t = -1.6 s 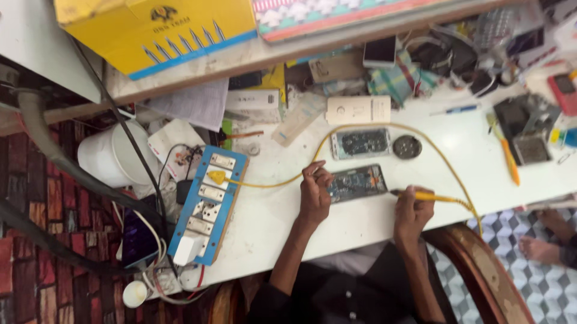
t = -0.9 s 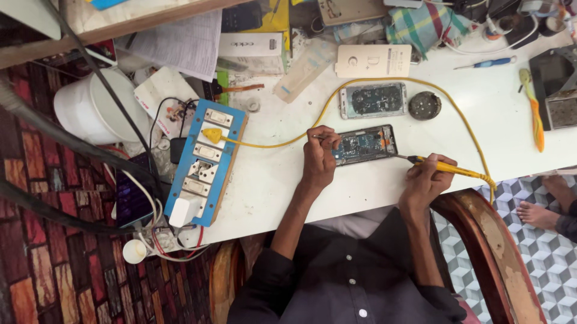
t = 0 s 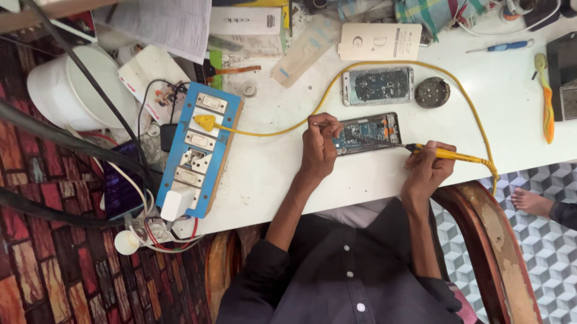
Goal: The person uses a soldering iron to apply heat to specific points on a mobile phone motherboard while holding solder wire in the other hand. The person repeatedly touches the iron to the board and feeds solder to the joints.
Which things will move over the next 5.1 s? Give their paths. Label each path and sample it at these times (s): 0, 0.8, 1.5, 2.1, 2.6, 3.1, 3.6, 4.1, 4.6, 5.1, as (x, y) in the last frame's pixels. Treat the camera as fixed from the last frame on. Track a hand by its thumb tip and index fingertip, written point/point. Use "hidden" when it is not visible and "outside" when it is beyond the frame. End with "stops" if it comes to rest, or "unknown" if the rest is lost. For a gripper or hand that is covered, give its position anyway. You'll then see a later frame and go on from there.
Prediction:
left hand: (329, 124)/(331, 121) (328, 121)/(328, 119) (326, 122)/(327, 122) (328, 123)/(330, 123) (327, 123)/(328, 124) (327, 125)/(329, 125) (327, 126)/(330, 126) (328, 127)/(311, 103) (330, 129)/(329, 119) (328, 131)/(326, 124)

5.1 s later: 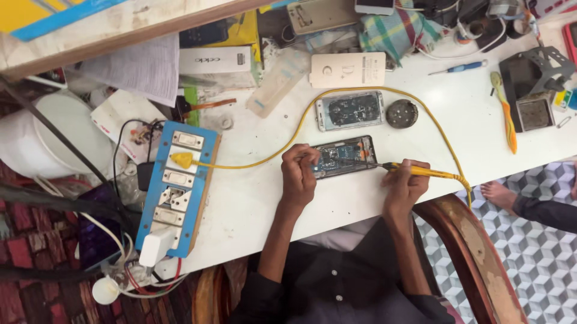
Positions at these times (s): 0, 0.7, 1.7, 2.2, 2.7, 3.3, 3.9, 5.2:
left hand: (308, 155)/(306, 148) (309, 155)/(307, 148) (315, 144)/(317, 137) (313, 149)/(314, 141) (304, 148)/(305, 138) (307, 147)/(307, 140) (307, 148)/(307, 142) (305, 143)/(305, 138)

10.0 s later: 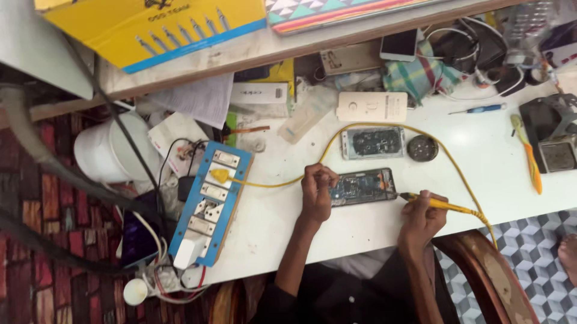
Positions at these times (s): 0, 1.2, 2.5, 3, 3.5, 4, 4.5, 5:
right hand: (426, 194)/(420, 197) (420, 189)/(415, 192) (419, 191)/(414, 194) (415, 192)/(411, 194) (424, 197)/(420, 198) (427, 194)/(423, 196) (430, 192)/(425, 196) (427, 189)/(423, 198)

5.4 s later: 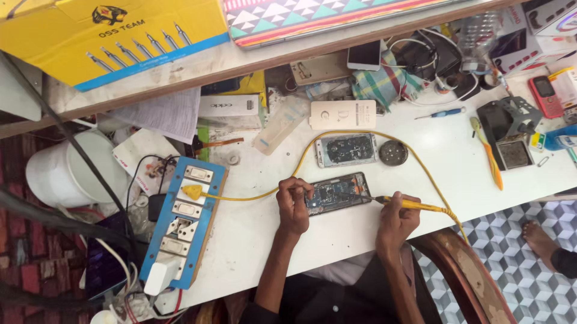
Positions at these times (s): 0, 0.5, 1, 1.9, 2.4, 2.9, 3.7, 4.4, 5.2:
yellow soldering iron: (402, 203) (401, 203) (405, 204) (409, 203) (404, 202) (409, 202) (417, 203) (415, 203) (412, 205)
right hand: (398, 195)/(395, 199) (395, 194)/(393, 200) (401, 195)/(397, 199) (407, 193)/(404, 199) (401, 195)/(397, 198) (404, 192)/(400, 197) (415, 194)/(410, 201) stops

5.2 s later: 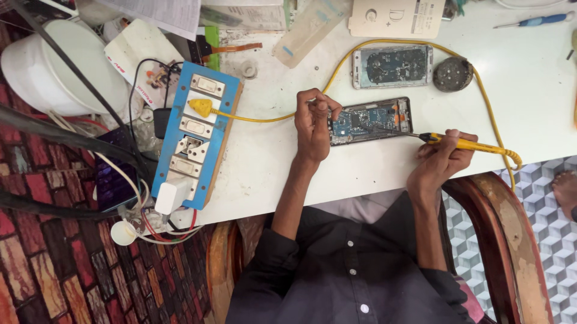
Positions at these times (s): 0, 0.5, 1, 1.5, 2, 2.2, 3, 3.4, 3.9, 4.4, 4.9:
yellow soldering iron: (453, 142) (457, 141) (452, 139) (454, 138) (455, 139) (453, 141) (453, 141) (451, 140) (452, 146) (444, 161) (431, 168)
right hand: (457, 131)/(448, 137) (459, 128)/(450, 136) (456, 128)/(447, 136) (454, 124)/(446, 136) (455, 126)/(445, 134) (454, 128)/(446, 137) (453, 126)/(445, 136) (453, 126)/(445, 133) (451, 135)/(445, 134) (438, 149)/(450, 152) (424, 156)/(438, 158)

